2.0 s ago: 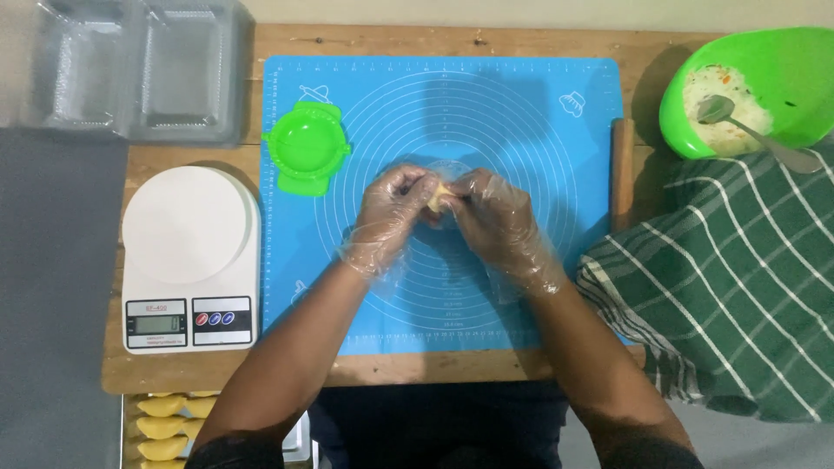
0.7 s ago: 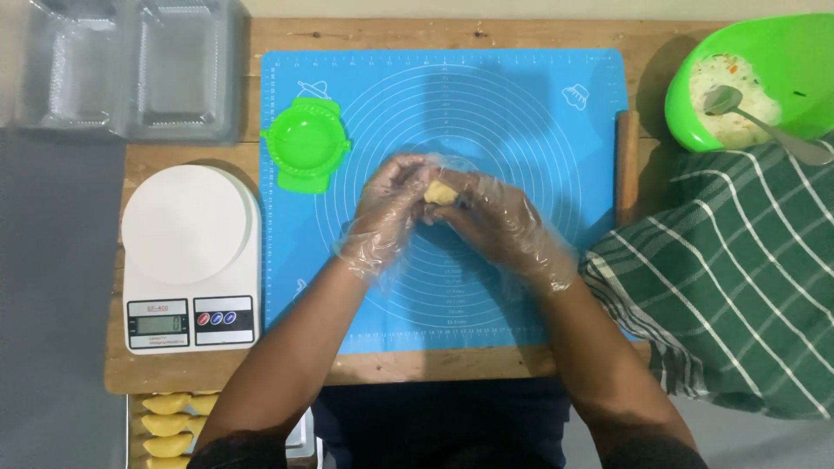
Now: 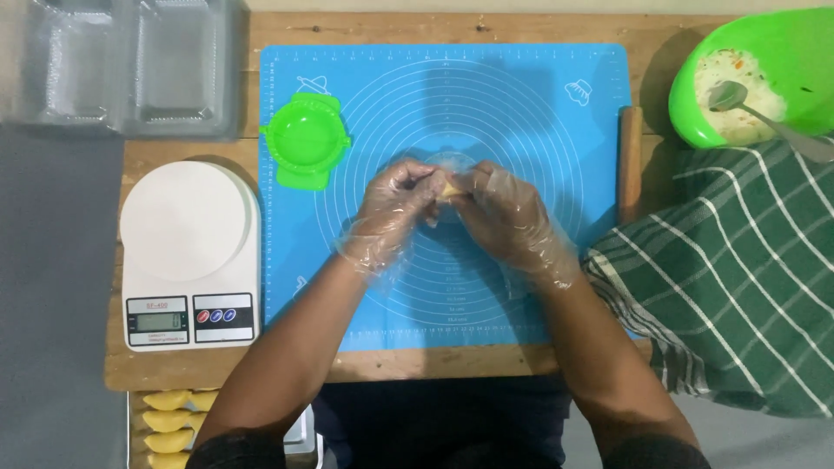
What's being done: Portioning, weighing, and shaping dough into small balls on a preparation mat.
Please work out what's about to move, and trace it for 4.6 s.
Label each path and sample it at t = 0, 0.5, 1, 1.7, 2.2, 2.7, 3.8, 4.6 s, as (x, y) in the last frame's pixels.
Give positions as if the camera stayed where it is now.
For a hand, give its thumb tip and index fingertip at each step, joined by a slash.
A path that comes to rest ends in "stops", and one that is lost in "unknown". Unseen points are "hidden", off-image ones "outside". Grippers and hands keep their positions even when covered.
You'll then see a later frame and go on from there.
left hand: (445, 181)/(438, 172) (442, 178)/(434, 175) (428, 162)/(434, 155) (440, 174)/(436, 184) (443, 175)/(445, 183) (449, 182)/(436, 184) (429, 161)/(431, 170) (440, 177)/(443, 185)
right hand: (455, 196)/(462, 185) (450, 194)/(457, 192) (444, 203)/(451, 150) (445, 202)/(443, 176) (446, 190)/(450, 162) (436, 195)/(450, 174) (437, 203)/(444, 166) (457, 191)/(458, 189)

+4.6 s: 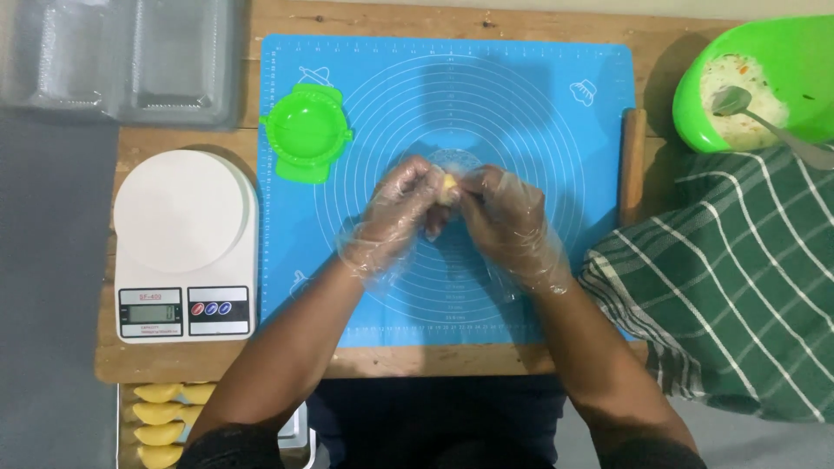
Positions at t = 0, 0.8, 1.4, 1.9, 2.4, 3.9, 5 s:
small yellow dough ball: (448, 182) (445, 180) (450, 178) (450, 184) (453, 182) (443, 211) hidden
left hand: (444, 173)/(447, 182) (437, 157)/(446, 154) (443, 163)/(448, 166) (437, 160)/(450, 174) (459, 176)/(455, 183) (444, 171)/(463, 183) (520, 286)/(517, 294)
right hand: (461, 187)/(462, 186) (434, 185)/(443, 157) (456, 181)/(461, 166) (461, 179)/(469, 178) (460, 179)/(467, 177) (505, 143)/(516, 106) (491, 163)/(527, 88)

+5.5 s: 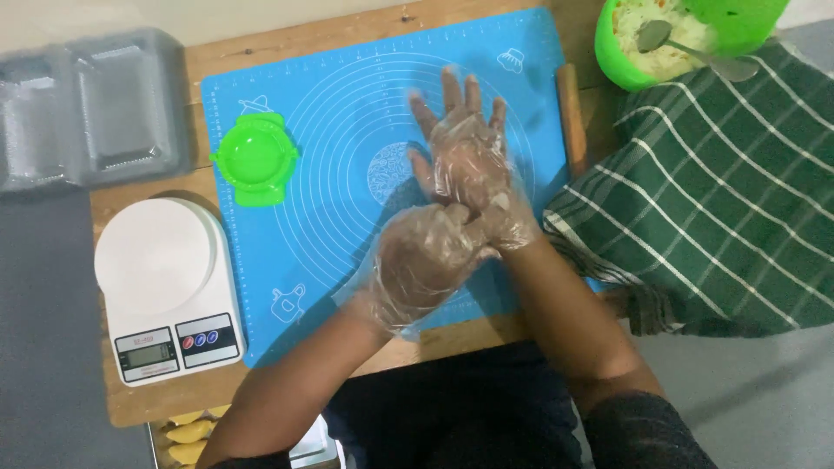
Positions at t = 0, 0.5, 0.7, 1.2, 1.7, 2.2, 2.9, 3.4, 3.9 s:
small yellow dough ball: hidden hidden hidden hidden (382, 168) (399, 147) (398, 153) stops
left hand: (488, 244)/(486, 212) (503, 241)/(491, 220) (464, 202)/(472, 200) (478, 218)/(475, 233) (376, 160)/(354, 115) (387, 154)/(391, 133) (409, 152)/(397, 136) (405, 163)/(395, 141) (392, 153)/(387, 144)
right hand: (410, 144)/(416, 87) (411, 139)/(412, 79) (412, 137)/(418, 75) (385, 123)/(401, 73) (383, 184)/(378, 139) (403, 160)/(400, 142) (400, 165)/(399, 146) (390, 158)/(391, 147) (399, 165)/(398, 143)

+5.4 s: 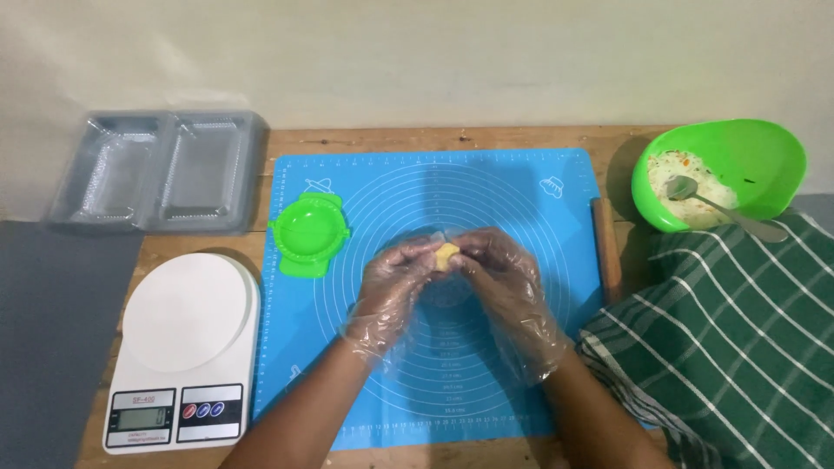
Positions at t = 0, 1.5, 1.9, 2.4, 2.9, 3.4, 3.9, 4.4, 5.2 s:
left hand: (441, 249)/(438, 237) (438, 257)/(439, 238) (446, 266)/(445, 247) (454, 267)/(444, 243) (443, 264)/(437, 246) (438, 256)/(433, 244) (432, 253)/(433, 253) (442, 260)/(431, 251) (430, 249)/(430, 243)
right hand: (443, 254)/(451, 233) (441, 265)/(446, 245) (455, 263)/(455, 250) (451, 254)/(452, 244) (450, 271)/(452, 260) (439, 268)/(445, 262) (445, 272)/(450, 265) (448, 264)/(452, 258) (424, 282)/(431, 249)

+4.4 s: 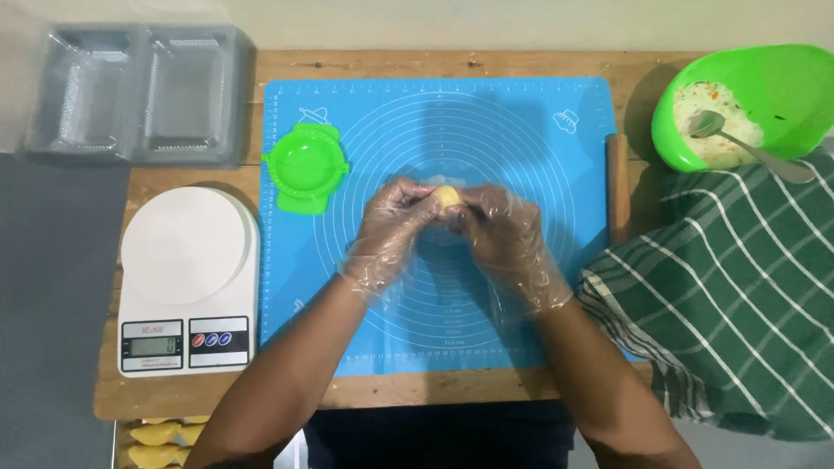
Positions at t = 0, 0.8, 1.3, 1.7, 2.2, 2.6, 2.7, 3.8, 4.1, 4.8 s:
small yellow dough ball: (447, 197) (448, 202) (447, 204) (444, 208) (442, 197) (446, 218) (443, 217) (446, 211) stops
left hand: (447, 197)/(436, 188) (434, 186)/(434, 179) (442, 191)/(445, 190) (444, 191)/(442, 199) (436, 186)/(440, 184) (446, 200)/(443, 210) (443, 197)/(441, 210) (450, 200)/(445, 194) (439, 190)/(440, 200) (443, 194)/(445, 200)
right hand: (453, 202)/(457, 195) (427, 220)/(436, 185) (429, 220)/(434, 179) (443, 210)/(446, 194) (450, 203)/(447, 184) (439, 217)/(444, 211) (442, 215)/(446, 208) (444, 217)/(449, 216) (435, 219)/(440, 193) (448, 211)/(450, 198)

